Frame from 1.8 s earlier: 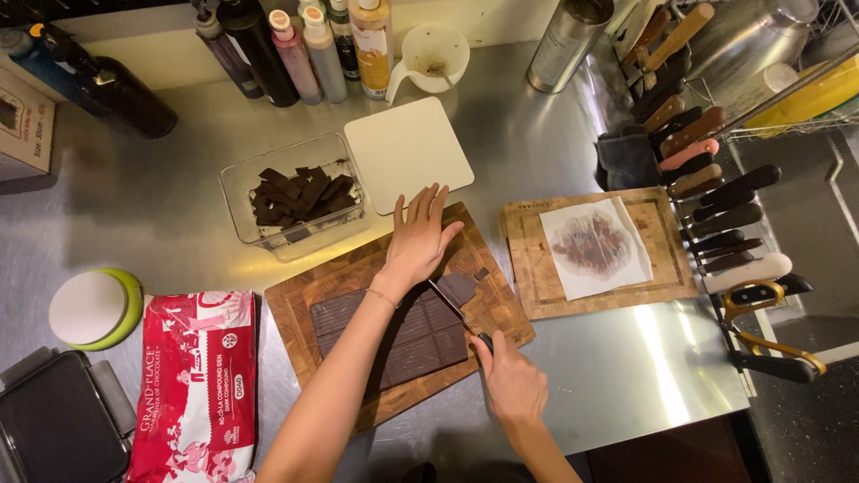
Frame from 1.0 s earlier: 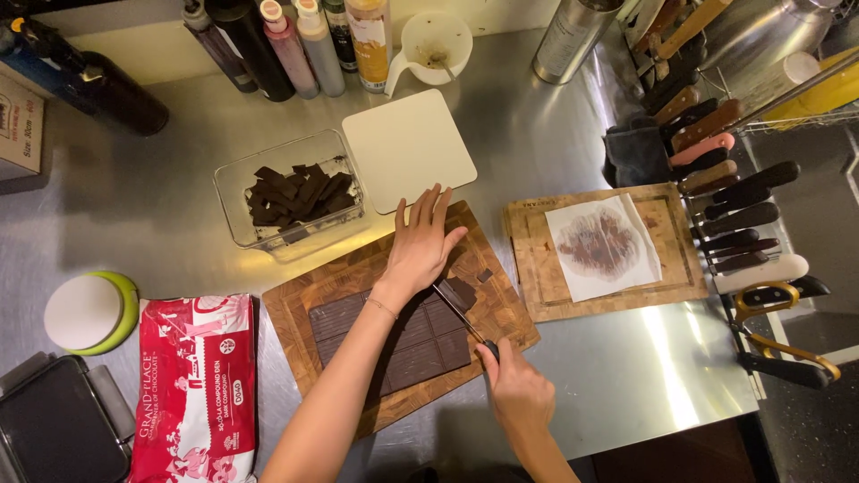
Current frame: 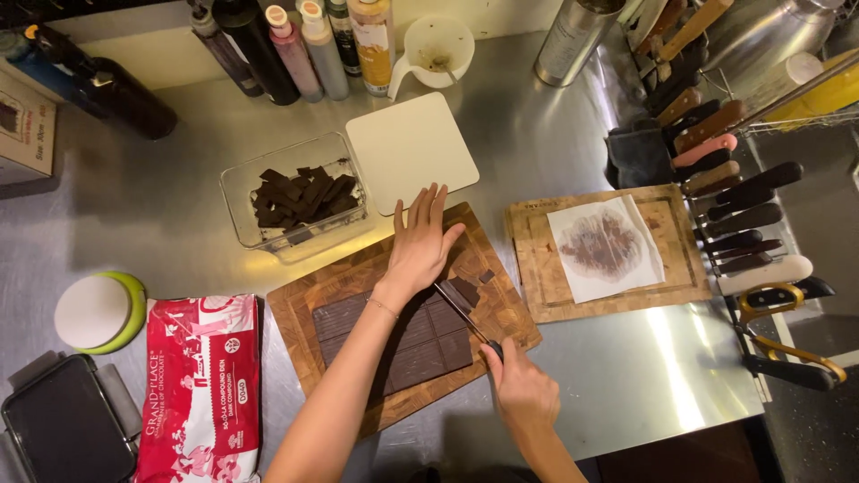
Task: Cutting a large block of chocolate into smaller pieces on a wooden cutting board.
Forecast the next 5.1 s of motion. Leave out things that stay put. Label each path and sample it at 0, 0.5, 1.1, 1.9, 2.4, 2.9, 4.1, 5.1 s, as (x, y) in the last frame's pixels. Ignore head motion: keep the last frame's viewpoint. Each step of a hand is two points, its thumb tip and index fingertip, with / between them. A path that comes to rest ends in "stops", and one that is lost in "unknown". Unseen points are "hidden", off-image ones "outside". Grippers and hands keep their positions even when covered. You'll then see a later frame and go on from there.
large knife with black handle: (464, 315) (462, 313) (461, 314) (470, 368) (457, 356) (458, 328) (483, 337) (485, 328)
bunch of cut chocolate strips: hidden hidden (456, 301) (431, 338) (424, 327) (274, 200) hidden hidden
bunch of cut chocolate strips: hidden hidden hidden hidden hidden (430, 315) (453, 321) (458, 312)
left hand: (460, 227)/(440, 188) (459, 228)/(440, 191) (453, 228)/(439, 195) (420, 379)/(425, 339) (412, 359)/(414, 328) (314, 210)/(292, 188) (441, 342)/(437, 301) (422, 336)/(429, 293)
right hand: (484, 347)/(507, 359) (482, 344)/(508, 359) (476, 343)/(501, 350) (489, 389)/(512, 362) (487, 377)/(509, 347) (499, 353)/(525, 331) (511, 366)/(535, 337) (509, 362)/(537, 334)

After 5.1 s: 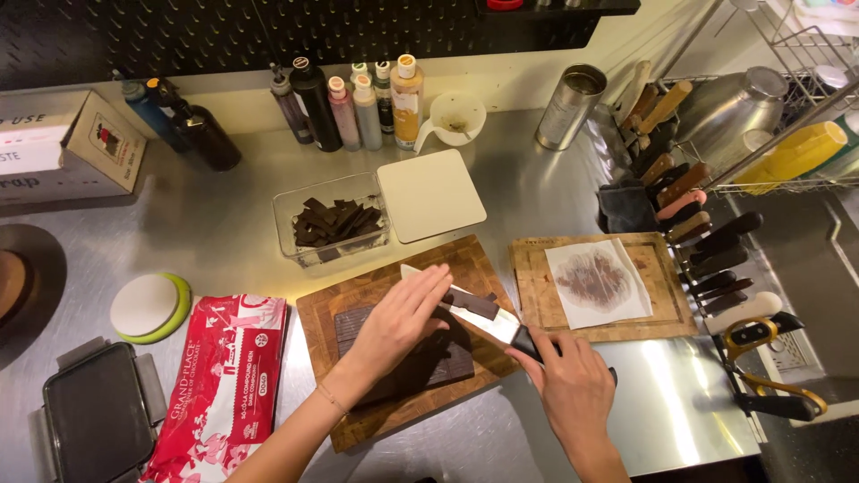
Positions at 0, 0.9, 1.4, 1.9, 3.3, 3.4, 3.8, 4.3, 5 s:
large knife with black handle: (491, 322) (493, 316) (522, 298) (540, 334) (523, 351) (520, 352) (485, 277) (469, 321) (464, 321)
bunch of cut chocolate strips: (470, 303) (467, 304) (332, 207) hidden hidden hidden hidden hidden hidden
left hand: (439, 322)/(448, 281) (428, 310)/(442, 290) (353, 229)/(342, 217) (474, 320)/(477, 303) (348, 305)/(350, 296) (355, 318)/(353, 306) (338, 367)/(329, 359) (451, 224)/(444, 210) (459, 219)/(453, 219)
right hand: (511, 352)/(535, 327) (519, 346)/(534, 318) (550, 344)/(573, 330) (564, 378)/(556, 388) (498, 394)/(498, 384) (491, 394)/(492, 383) (468, 312)/(464, 307) (487, 343)/(507, 345) (479, 343)/(499, 341)

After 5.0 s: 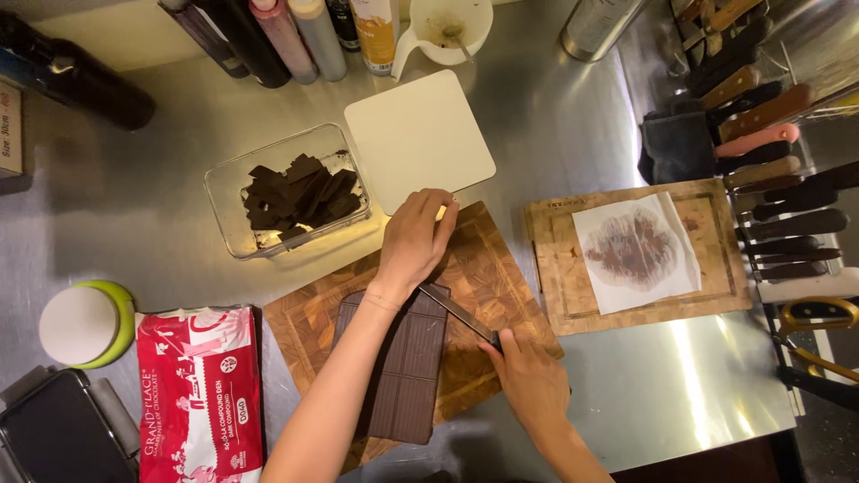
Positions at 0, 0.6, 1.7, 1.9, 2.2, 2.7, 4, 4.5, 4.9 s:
left hand: (454, 206)/(447, 204) (453, 200)/(449, 192) (456, 204)/(448, 191) (455, 204)/(447, 193) (446, 197)/(440, 182) (441, 199)/(433, 183) (440, 203)/(431, 186) (442, 206)/(436, 188) (431, 200)/(425, 181)

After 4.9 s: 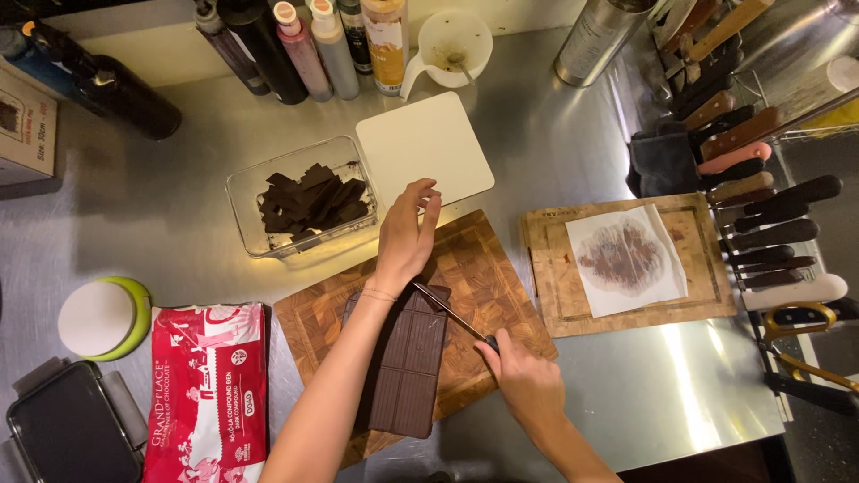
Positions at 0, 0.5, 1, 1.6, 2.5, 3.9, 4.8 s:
large knife with black handle: (456, 318) (458, 316) (456, 319) (458, 318) (494, 291) (540, 284) (530, 271)
flat chocolate strip: hidden hidden hidden hidden (461, 283) (454, 267) (458, 270)
left hand: (436, 200)/(430, 184) (440, 205)/(434, 191) (424, 193)/(423, 179) (429, 200)/(425, 187) (456, 332)/(443, 281) (463, 297)/(443, 259) (460, 280)/(458, 245)
right hand: (477, 345)/(505, 352) (477, 341)/(503, 344) (479, 345)/(506, 352) (477, 339)/(505, 346) (527, 338)/(523, 347) (556, 337)/(537, 357) (547, 327)/(530, 345)

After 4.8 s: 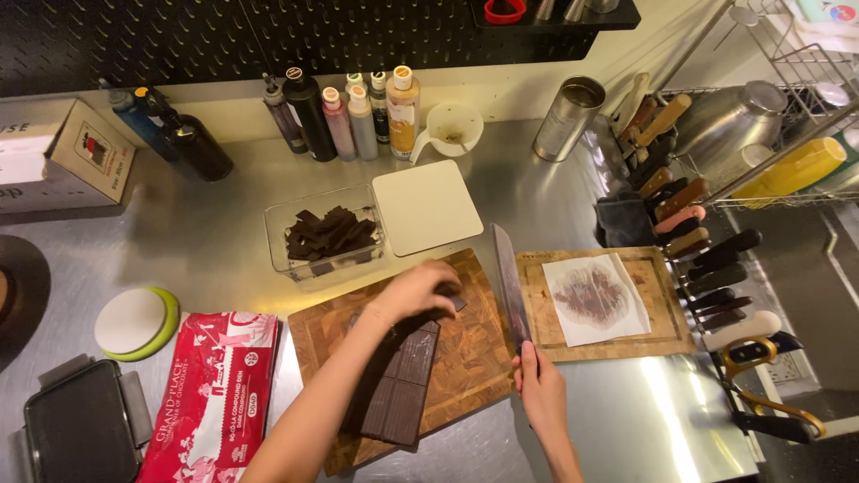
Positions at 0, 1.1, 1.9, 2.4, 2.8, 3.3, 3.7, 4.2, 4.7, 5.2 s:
large knife with black handle: (513, 298) (443, 326) (442, 326) (440, 326) (440, 324) (442, 330) stops
flat chocolate strip: (452, 298) (342, 231) stops
left hand: (453, 301)/(452, 273) (380, 241)/(378, 233) (413, 247)/(409, 232) (414, 248)/(412, 236) (417, 253)/(414, 238) stops
right hand: (528, 345)/(513, 366) (471, 348)/(495, 353) (460, 340)/(486, 343) (460, 340)/(482, 342) (460, 339)/(484, 343) (466, 345)/(488, 350) (468, 345)/(490, 348) (465, 348)/(488, 352) stops

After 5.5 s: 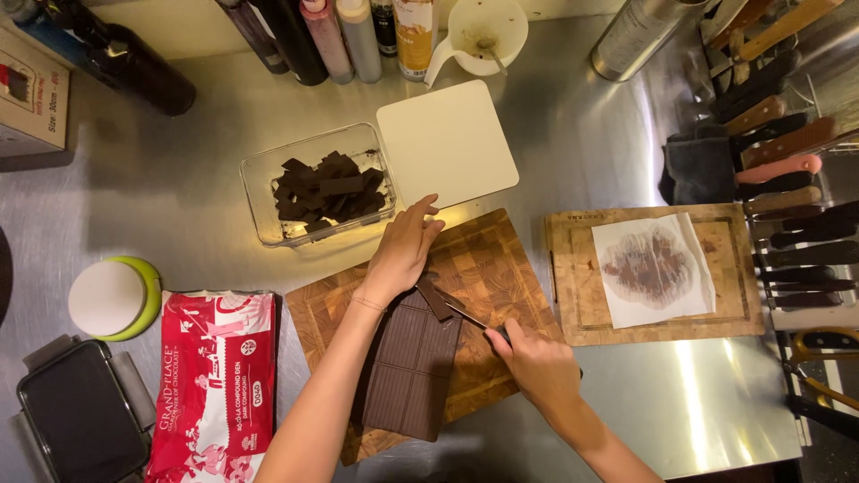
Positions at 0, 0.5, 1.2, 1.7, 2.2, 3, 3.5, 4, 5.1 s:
large knife with black handle: (463, 314) (464, 313) (462, 315) (459, 308) (460, 312) (453, 313) (457, 312) (479, 337) (526, 360)
bunch of cut chocolate strips: (434, 295) (434, 295) (434, 295) (434, 295) (434, 295) (434, 295) (434, 295) (448, 308) hidden
long chocolate strip: hidden hidden hidden hidden hidden hidden (438, 294) (449, 326) (500, 323)
left hand: (439, 226)/(433, 198) (438, 220)/(431, 193) (435, 222)/(427, 194) (432, 219)/(426, 197) (439, 213)/(427, 188) (425, 220)/(420, 193) (429, 226)/(427, 202) (446, 344)/(441, 306) (404, 233)/(397, 209)
right hand: (490, 331)/(518, 343) (489, 334)/(516, 344) (485, 332)/(513, 341) (485, 329)/(513, 338) (489, 336)/(509, 340) (482, 334)/(510, 344) (480, 331)/(507, 339) (492, 361)/(529, 361) (549, 396)/(589, 392)

